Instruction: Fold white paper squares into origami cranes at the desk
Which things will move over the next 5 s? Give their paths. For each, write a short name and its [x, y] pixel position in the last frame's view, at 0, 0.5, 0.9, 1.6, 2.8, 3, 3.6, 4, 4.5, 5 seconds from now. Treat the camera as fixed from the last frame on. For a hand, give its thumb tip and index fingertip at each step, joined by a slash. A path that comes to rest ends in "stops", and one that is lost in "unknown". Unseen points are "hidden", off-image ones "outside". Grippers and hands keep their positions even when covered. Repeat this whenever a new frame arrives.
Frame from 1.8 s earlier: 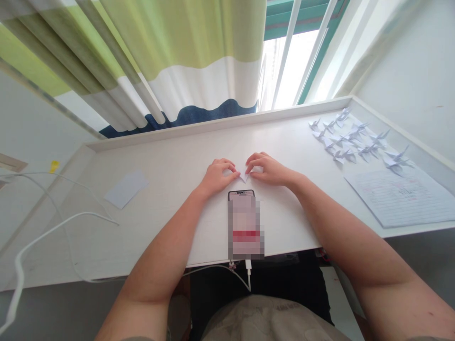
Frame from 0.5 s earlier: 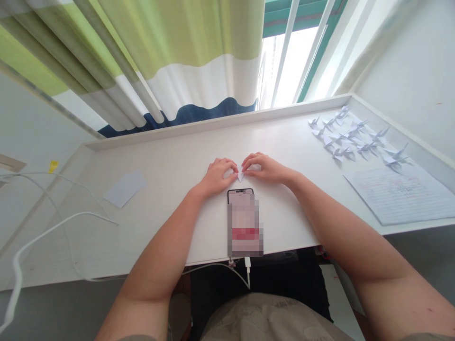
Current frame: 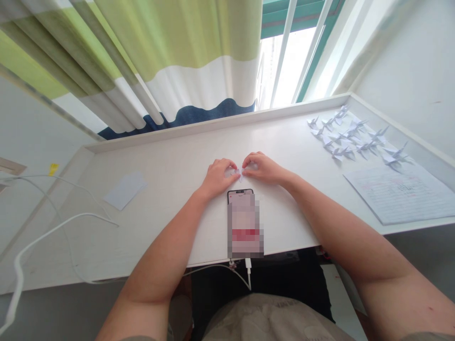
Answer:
small folded white origami paper: [239, 174] [240, 173] [239, 172] [239, 166] stops
left hand: [238, 175]/[237, 172] [240, 174]/[239, 173] [241, 174]/[238, 171] [241, 165]/[237, 165] [243, 166]/[240, 168] [242, 165]/[240, 169] [242, 162]/[239, 169] [242, 160]/[238, 170] [242, 160]/[237, 170] [250, 170]/[244, 169]
right hand: [244, 173]/[241, 171] [242, 172]/[241, 173] [242, 173]/[242, 168] [236, 166]/[242, 169] [239, 169]/[243, 167] [239, 168]/[243, 167] [237, 166]/[242, 167] stops

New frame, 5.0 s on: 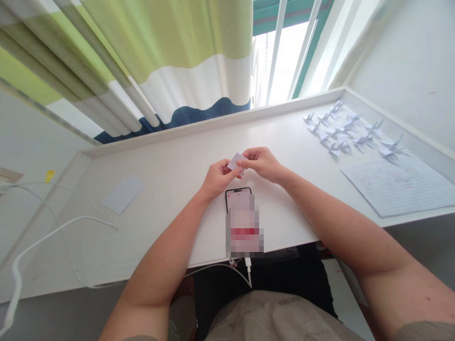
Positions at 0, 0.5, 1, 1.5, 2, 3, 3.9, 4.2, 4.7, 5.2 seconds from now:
left hand: [246, 168]/[240, 168] [248, 167]/[244, 171] [250, 172]/[246, 178] [248, 167]/[245, 175] [236, 157]/[236, 166] [233, 156]/[235, 167] [243, 161]/[243, 166] [241, 160]/[240, 167] [242, 162]/[243, 168] [237, 155]/[242, 168]
right hand: [235, 162]/[242, 166] [233, 159]/[240, 165] [232, 169]/[240, 170] [236, 152]/[240, 166] [236, 157]/[239, 163] [233, 159]/[241, 164] [234, 156]/[243, 162] [239, 149]/[239, 163] [234, 154]/[239, 164] [233, 155]/[240, 163]

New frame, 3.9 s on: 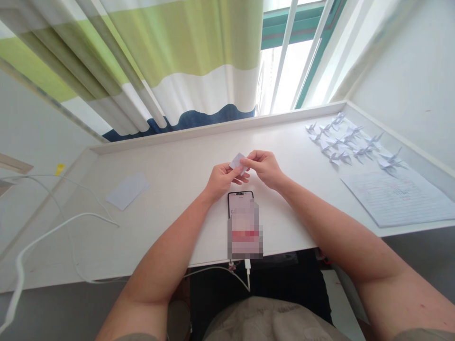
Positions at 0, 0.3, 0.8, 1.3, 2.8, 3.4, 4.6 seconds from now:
left hand: [247, 165]/[246, 171] [245, 165]/[244, 170] [246, 166]/[247, 172] [242, 159]/[245, 172] [249, 170]/[246, 170] [251, 173]/[247, 176] [244, 160]/[244, 173]

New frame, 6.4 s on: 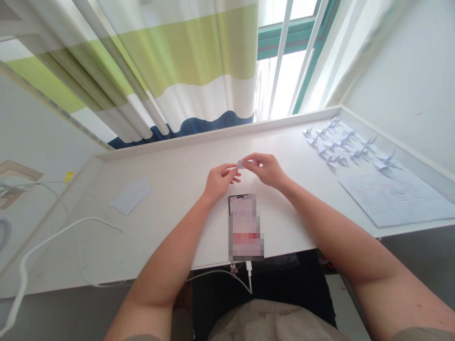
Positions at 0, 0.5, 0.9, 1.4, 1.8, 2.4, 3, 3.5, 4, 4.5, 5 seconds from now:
small folded white origami paper: [240, 164] [238, 166] [237, 164] [237, 164] [237, 165] [237, 164] [236, 167] [235, 164] [237, 166] [243, 175] [245, 176]
left hand: [241, 168]/[240, 167] [236, 165]/[230, 161] [240, 168]/[237, 166] [244, 174]/[239, 167] [246, 173]/[241, 172] [249, 173]/[244, 174] [247, 175]/[243, 175] [247, 171]/[244, 172] [249, 175]/[246, 175] [247, 183]/[241, 187] [244, 179]/[243, 183]
right hand: [242, 163]/[241, 165] [239, 170]/[239, 170] [239, 170]/[235, 173] [239, 168]/[241, 168] [239, 165]/[242, 166] [240, 163]/[244, 164] [239, 164]/[242, 165] [236, 166]/[240, 171] [239, 165]/[244, 172] [237, 174]/[237, 174] [241, 170]/[242, 173]

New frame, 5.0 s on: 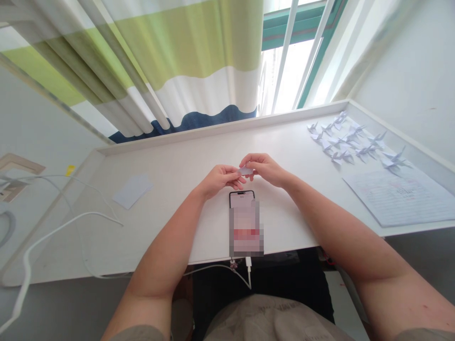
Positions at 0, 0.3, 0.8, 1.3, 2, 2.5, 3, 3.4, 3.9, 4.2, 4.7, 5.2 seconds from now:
small folded white origami paper: [246, 171] [246, 171] [243, 160] [247, 159] [247, 159] [247, 162] [239, 155] [239, 156] [238, 156] [238, 157] [242, 158] [244, 158]
left hand: [245, 174]/[244, 179] [244, 169]/[243, 176] [245, 163]/[242, 170] [250, 167]/[246, 170] [252, 167]/[252, 169] [247, 165]/[252, 172] [243, 160]/[246, 164] [245, 162]/[247, 167] [243, 159]/[246, 167] [244, 160]/[247, 166] [248, 162]/[249, 169] [250, 164]/[251, 169]
right hand: [242, 166]/[243, 169] [244, 166]/[244, 169] [236, 167]/[239, 163] [237, 162]/[243, 168] [238, 160]/[246, 168] [238, 161]/[246, 169] [241, 160]/[244, 153] [238, 162]/[241, 158] [240, 158]/[243, 156] [239, 161]/[244, 157] [237, 161]/[242, 152] [238, 160]/[242, 146]

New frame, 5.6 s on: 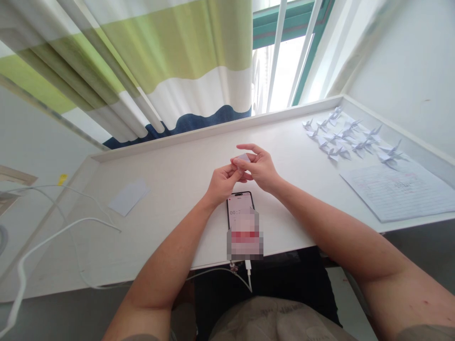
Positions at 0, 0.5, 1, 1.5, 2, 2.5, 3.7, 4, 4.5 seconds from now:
small folded white origami paper: [241, 160] [234, 158] [233, 161] [233, 159] [239, 158] [239, 159] [231, 160] stops
left hand: [249, 167]/[249, 171] [241, 161]/[239, 163] [237, 159]/[239, 169] [238, 159]/[236, 173] [244, 162]/[246, 174] [245, 165]/[248, 172] [235, 159]/[239, 167] [234, 158]/[239, 166] [237, 162]/[240, 169]
right hand: [232, 160]/[235, 150] [237, 152]/[234, 160] [234, 156]/[233, 164] [233, 156]/[233, 166] [233, 156]/[233, 163] [233, 156]/[235, 165] [234, 157]/[233, 159] [234, 159]/[232, 153] [233, 160]/[234, 162]

